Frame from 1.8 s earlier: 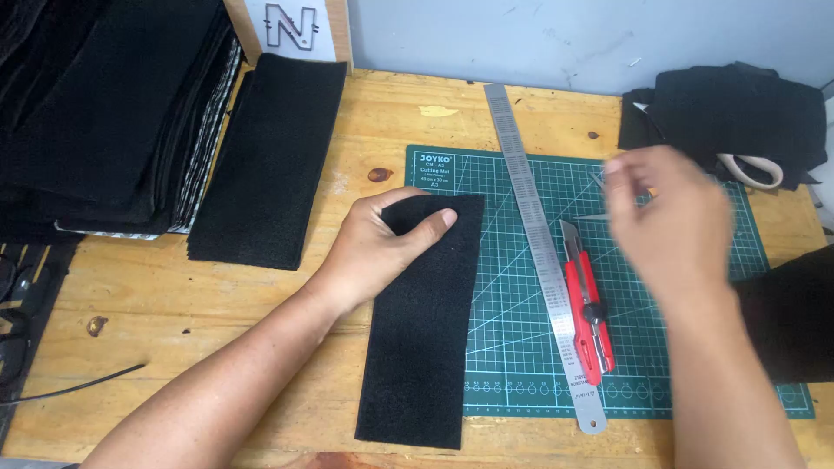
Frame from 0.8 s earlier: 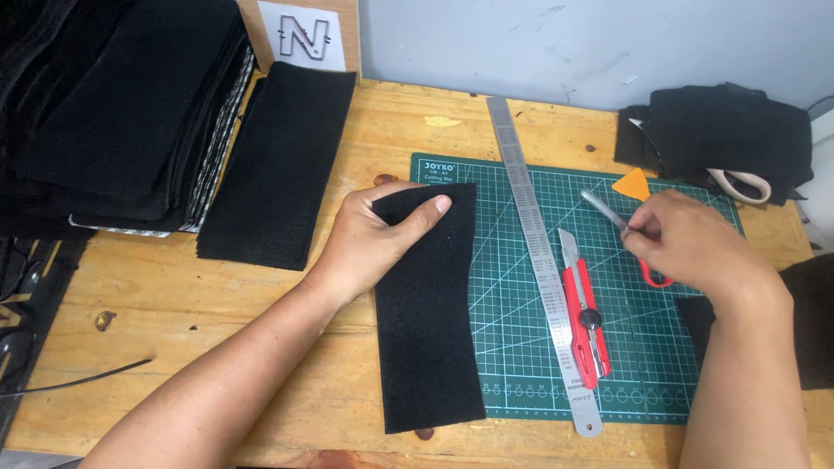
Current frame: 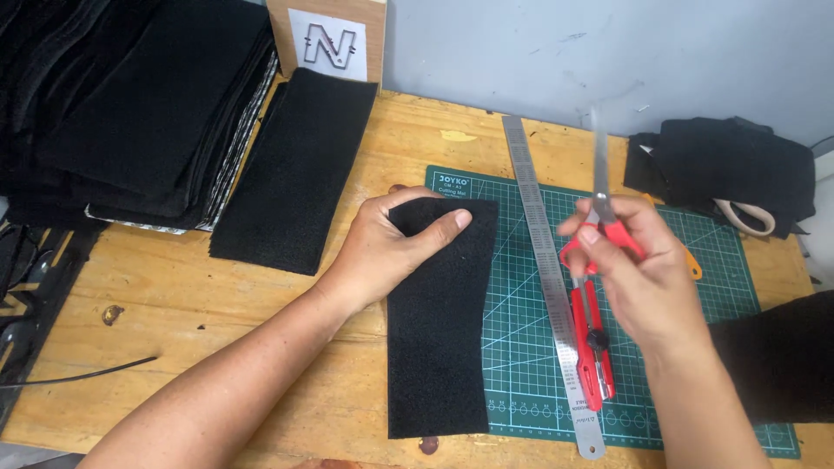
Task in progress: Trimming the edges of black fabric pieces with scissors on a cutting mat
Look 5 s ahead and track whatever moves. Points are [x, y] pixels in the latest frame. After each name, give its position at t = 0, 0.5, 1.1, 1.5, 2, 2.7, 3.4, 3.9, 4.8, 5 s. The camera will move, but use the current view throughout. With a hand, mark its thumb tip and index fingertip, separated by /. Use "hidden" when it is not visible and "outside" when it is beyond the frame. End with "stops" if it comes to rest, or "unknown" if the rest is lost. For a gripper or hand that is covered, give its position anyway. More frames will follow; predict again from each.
black fabric strip: [438, 318] [442, 314] [431, 322] [430, 323] [432, 327] [432, 327] [439, 343] stops
red-handled scissors: [601, 208] [552, 231] [530, 265] [525, 269] [524, 266] [523, 265] [512, 269] [511, 269] [507, 274] [506, 274]
left hand: [464, 217]/[458, 218] [465, 213]/[452, 223] [476, 227]/[463, 233] [477, 233]/[465, 235] [479, 237]/[467, 241] [480, 238]/[468, 238] [486, 251]/[481, 247] [491, 250]/[487, 245] [487, 249]/[486, 251] [487, 250]/[485, 253]
right hand: [584, 240]/[583, 213] [573, 280]/[556, 215] [551, 338]/[526, 274] [540, 342]/[515, 274] [539, 337]/[519, 274] [540, 333]/[521, 275] [525, 334]/[511, 281] [521, 335]/[508, 282] [521, 339]/[501, 280] [519, 337]/[500, 282]

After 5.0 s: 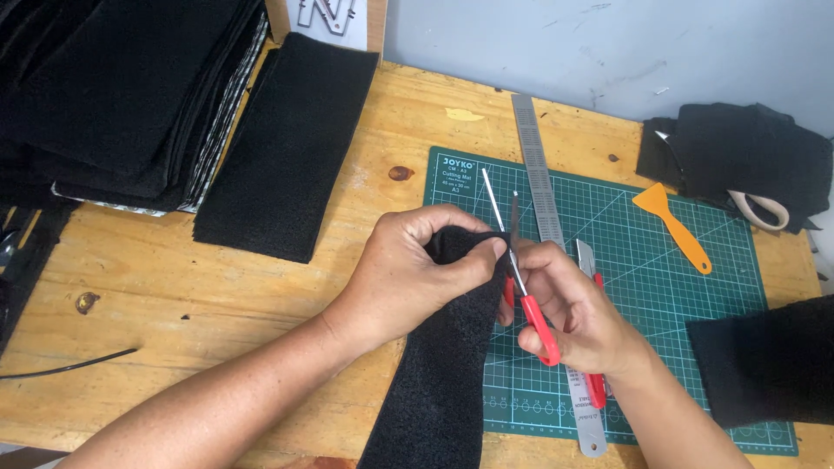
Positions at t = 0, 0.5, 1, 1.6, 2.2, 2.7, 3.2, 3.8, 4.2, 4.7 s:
black fabric strip: [443, 349] [443, 351] [434, 354] [421, 357] [412, 358] [410, 362] [403, 357] [432, 339] [449, 302] [452, 287]
red-handled scissors: [515, 270] [516, 272] [520, 276] [522, 283] [522, 287] [524, 291] [539, 273] [565, 257] [578, 235] [587, 229]
left hand: [496, 243]/[494, 247] [498, 246]/[496, 249] [502, 254]/[499, 254] [502, 267]/[500, 267] [503, 273]/[503, 276] [503, 279]/[504, 278] [503, 275]/[502, 276] [495, 244]/[475, 222] [476, 212]/[472, 207] [470, 203]/[486, 203]
right hand: [529, 340]/[508, 278] [528, 344]/[510, 279] [533, 349]/[513, 287] [539, 355]/[514, 291] [538, 359]/[523, 296] [542, 360]/[526, 306] [543, 339]/[533, 285] [568, 330]/[543, 258] [572, 307]/[540, 228] [584, 299]/[556, 222]

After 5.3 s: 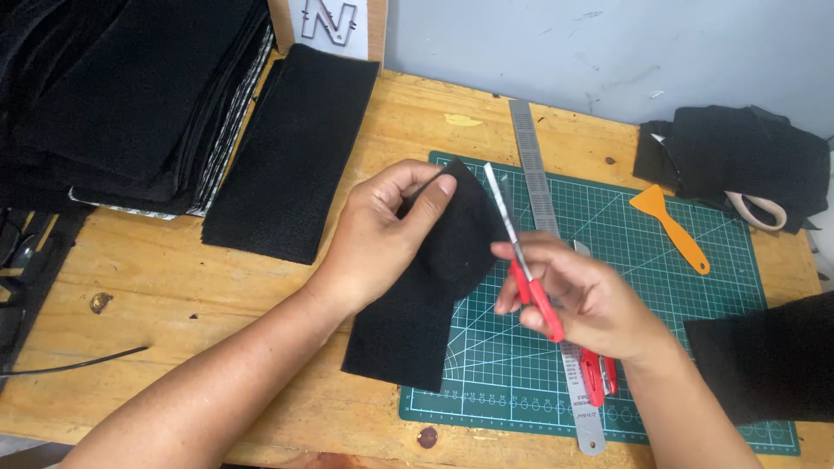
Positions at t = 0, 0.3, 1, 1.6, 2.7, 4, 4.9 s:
black fabric strip: [425, 279] [417, 294] [423, 321] [423, 327] [422, 328] [414, 331] [409, 335]
red-handled scissors: [519, 255] [537, 266] [519, 266] [516, 270] [513, 269] [512, 270] [517, 281]
left hand: [448, 184]/[452, 189] [461, 205]/[465, 199] [485, 237]/[492, 246] [487, 242]/[490, 253] [486, 242]/[489, 257] [490, 251]/[483, 265] [487, 263]/[490, 270]
right hand: [521, 320]/[499, 250] [542, 335]/[513, 257] [534, 330]/[517, 274] [530, 332]/[513, 277] [527, 329]/[511, 281] [526, 335]/[512, 283] [535, 345]/[519, 291]

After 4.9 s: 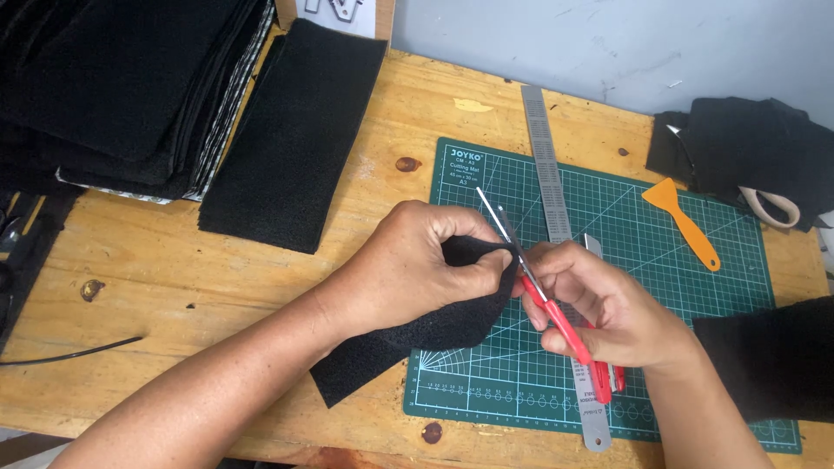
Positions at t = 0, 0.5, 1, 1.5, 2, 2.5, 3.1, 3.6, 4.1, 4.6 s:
black fabric strip: [417, 331] [416, 335] [414, 337] [414, 334] [416, 334] [415, 333] [429, 290] [446, 276] [466, 265] [478, 258]
red-handled scissors: [530, 276] [531, 280] [528, 281] [531, 281] [531, 283] [531, 284] [595, 209] [587, 222] [609, 210] [598, 210]
left hand: [500, 257]/[503, 265] [501, 265]/[507, 275] [504, 271]/[509, 281] [506, 269]/[502, 279] [506, 272]/[507, 280] [505, 273]/[504, 280] [489, 204]/[496, 206] [474, 181]/[482, 165] [462, 182]/[460, 159] [468, 184]/[476, 162]
right hand: [548, 344]/[531, 287] [552, 348]/[534, 293] [551, 350]/[531, 299] [552, 347]/[533, 294] [551, 350]/[531, 300] [553, 349]/[531, 298] [588, 262]/[589, 217] [580, 290]/[560, 225] [599, 275]/[574, 206] [586, 272]/[563, 198]

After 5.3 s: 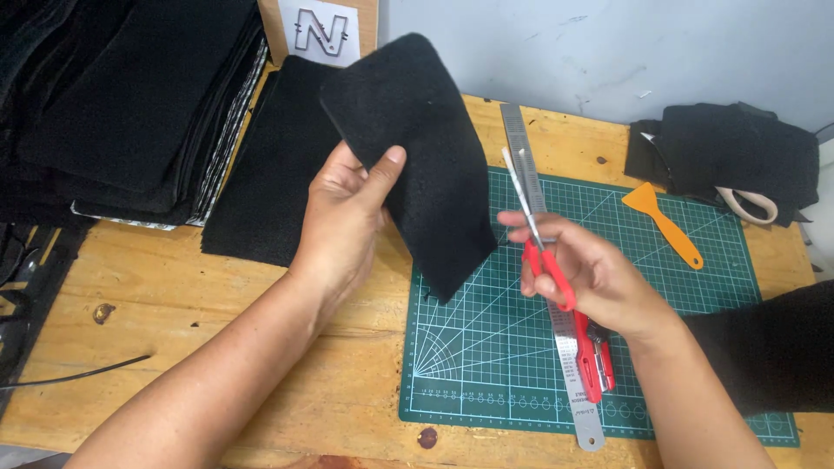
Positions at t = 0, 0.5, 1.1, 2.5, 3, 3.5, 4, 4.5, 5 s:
black fabric strip: [424, 159] [440, 160] [464, 168] [395, 122] [436, 147] [439, 160] [460, 176] [464, 193] [428, 253]
red-handled scissors: [534, 234] [526, 243] [593, 194] [594, 185] [547, 229] [556, 222] [549, 254] [557, 277] [628, 200]
left hand: [399, 153]/[398, 123] [406, 162]/[407, 118] [434, 185]/[425, 150] [355, 144]/[358, 141] [404, 164]/[404, 135] [408, 160]/[411, 127] [423, 181]/[442, 146] [409, 171]/[431, 135] [249, 117]/[430, 151]
right hand: [536, 282]/[512, 243] [531, 299]/[501, 249] [574, 235]/[571, 195] [570, 218]/[574, 184] [548, 286]/[520, 236] [563, 279]/[531, 230] [558, 320]/[514, 269] [573, 337]/[513, 268] [646, 260]/[582, 208]

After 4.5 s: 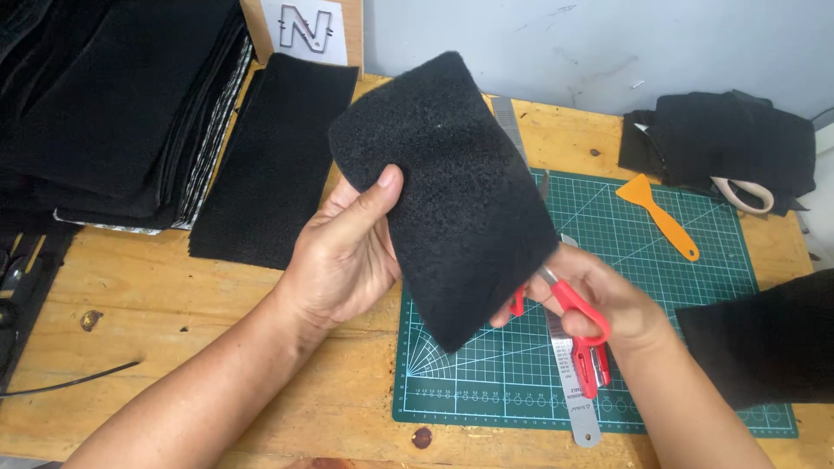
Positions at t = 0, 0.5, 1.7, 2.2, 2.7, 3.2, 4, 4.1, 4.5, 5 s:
black fabric strip: [450, 193] [413, 256] [451, 281] [434, 294] [425, 294] [434, 299] stops
red-handled scissors: [547, 276] [617, 196] [542, 223] [511, 247] [511, 243] [499, 250] stops
left hand: [392, 172]/[413, 135] [223, 121]/[410, 151] [460, 230]/[468, 214] [455, 219]/[454, 211] [452, 216]/[445, 202] [457, 226]/[451, 218] [460, 229]/[453, 224] [460, 228]/[454, 224] [465, 233]/[452, 220] [470, 232]/[448, 231]
right hand: [563, 338]/[503, 268] [636, 257]/[571, 204] [545, 279]/[511, 224] [514, 304]/[484, 243] [510, 299]/[494, 247] [500, 309]/[485, 258] [500, 310]/[487, 263] [500, 308]/[490, 265] [498, 309]/[485, 264] [504, 313]/[488, 263]

